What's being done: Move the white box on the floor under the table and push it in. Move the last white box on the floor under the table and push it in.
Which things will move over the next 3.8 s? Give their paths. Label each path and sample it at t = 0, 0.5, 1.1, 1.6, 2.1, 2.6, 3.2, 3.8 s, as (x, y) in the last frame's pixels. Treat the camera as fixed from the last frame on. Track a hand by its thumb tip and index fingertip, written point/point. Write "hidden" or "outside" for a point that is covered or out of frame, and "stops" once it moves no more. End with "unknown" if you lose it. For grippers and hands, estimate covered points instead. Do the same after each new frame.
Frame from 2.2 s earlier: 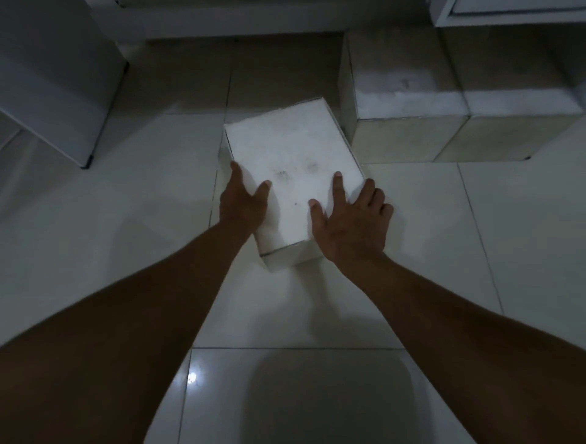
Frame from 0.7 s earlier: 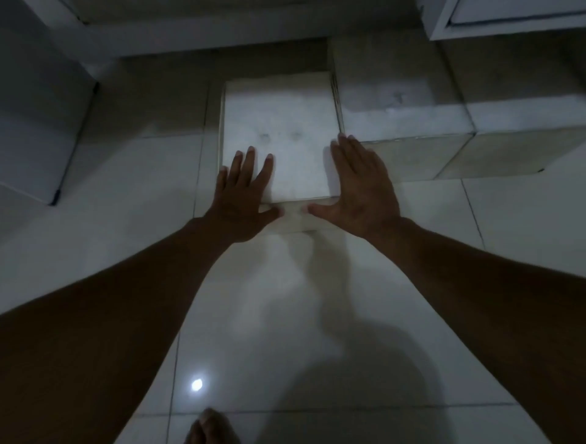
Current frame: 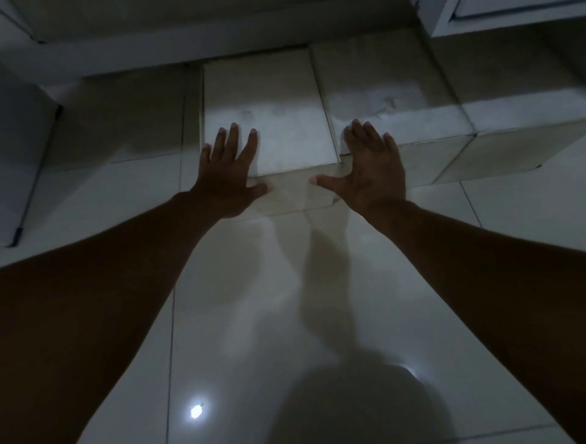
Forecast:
white cardboard box: (268, 123) (266, 118) (261, 110) (261, 110) hidden hidden hidden hidden
left hand: (271, 183)/(254, 126) (270, 180)/(253, 124) (311, 178)/(293, 130) unknown
right hand: (311, 175)/(350, 123) (312, 172)/(350, 122) (355, 175)/(373, 133) unknown

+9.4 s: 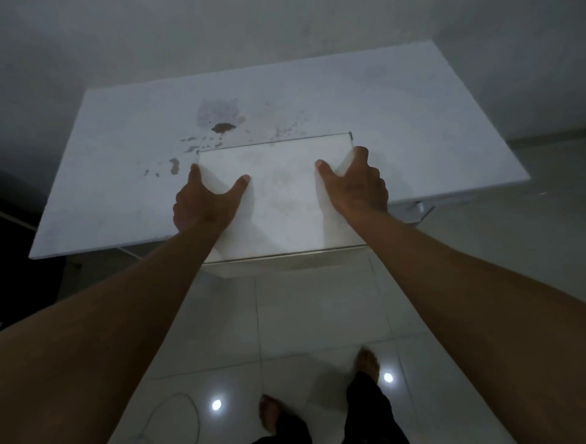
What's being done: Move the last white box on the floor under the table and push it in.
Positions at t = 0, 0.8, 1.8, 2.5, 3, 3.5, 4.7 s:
white cardboard box: (280, 199) (206, 309) (238, 304) (244, 303) (241, 304) (241, 299) (243, 293)
left hand: (246, 174)/(193, 164) (170, 282)/(135, 262) (224, 296)/(202, 288) (237, 294)/(217, 281) (235, 293)/(225, 278) (230, 299)/(212, 287) (243, 322)/(234, 292)
right hand: (321, 160)/(353, 157) (246, 279)/(288, 267) (254, 290)/(273, 282) (254, 298)/(267, 283) (250, 324)/(248, 301) (258, 306)/(255, 287) (255, 320)/(256, 295)

